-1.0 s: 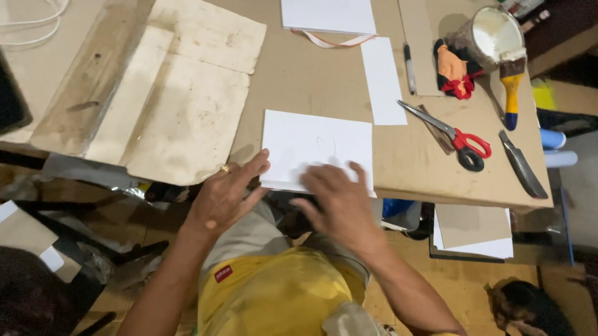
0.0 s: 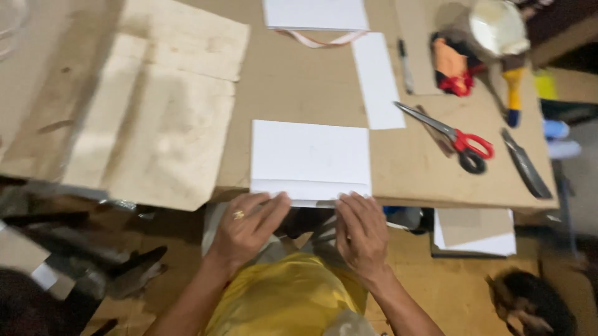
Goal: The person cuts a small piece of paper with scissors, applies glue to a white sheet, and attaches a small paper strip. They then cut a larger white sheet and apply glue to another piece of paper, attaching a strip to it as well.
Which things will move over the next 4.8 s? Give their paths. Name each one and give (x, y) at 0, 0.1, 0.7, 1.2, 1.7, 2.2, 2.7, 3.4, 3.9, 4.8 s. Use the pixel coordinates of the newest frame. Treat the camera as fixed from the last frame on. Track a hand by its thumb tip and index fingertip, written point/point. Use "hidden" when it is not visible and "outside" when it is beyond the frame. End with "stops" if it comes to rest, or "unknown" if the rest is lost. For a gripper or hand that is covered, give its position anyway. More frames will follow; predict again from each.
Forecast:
white paper block with folded spine strip: (311, 162) (311, 160) (308, 164) (299, 189) (373, 164) (316, 139) (315, 130) (316, 130) (316, 131) (322, 126)
left hand: (280, 209)/(289, 202) (281, 203)/(292, 195) (286, 207)/(289, 179) (290, 225)/(302, 217) (321, 200)/(283, 113) (254, 196)/(258, 146) (274, 162)/(265, 130) (298, 170)/(300, 151) (350, 208)/(331, 155) (322, 199)/(308, 149)
right hand: (333, 214)/(332, 205) (319, 214)/(313, 205) (370, 182)/(369, 165) (355, 214)/(365, 218) (352, 218)/(354, 199) (396, 128)/(415, 99) (369, 156)/(383, 135) (367, 152)/(380, 141) (373, 148)/(381, 144) (333, 180)/(350, 145)

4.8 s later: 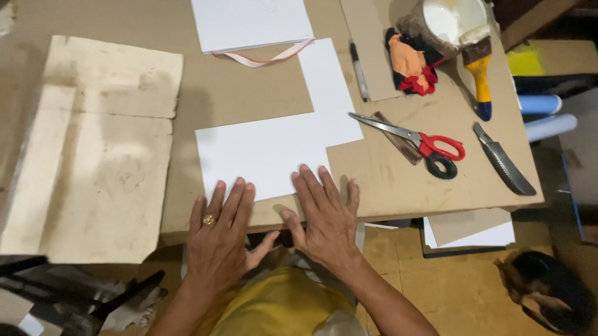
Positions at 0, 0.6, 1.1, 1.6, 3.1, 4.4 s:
white paper block with folded spine strip: (263, 159) (247, 163) (236, 166) (244, 161) (330, 144) outside
white paper block with ribbon: (252, 21) (252, 21) (252, 21) (252, 21) (252, 21) (227, 103)
left hand: (275, 234)/(247, 188) (248, 255)/(216, 188) (205, 238)/(213, 192) (209, 215)/(209, 194) (273, 102)/(287, 74) (158, 63)/(192, 30)
right hand: (282, 214)/(295, 175) (236, 230)/(227, 195) (224, 216)/(228, 205) (321, 193)/(316, 185) (361, 178)/(381, 142) (291, 119)/(310, 64)

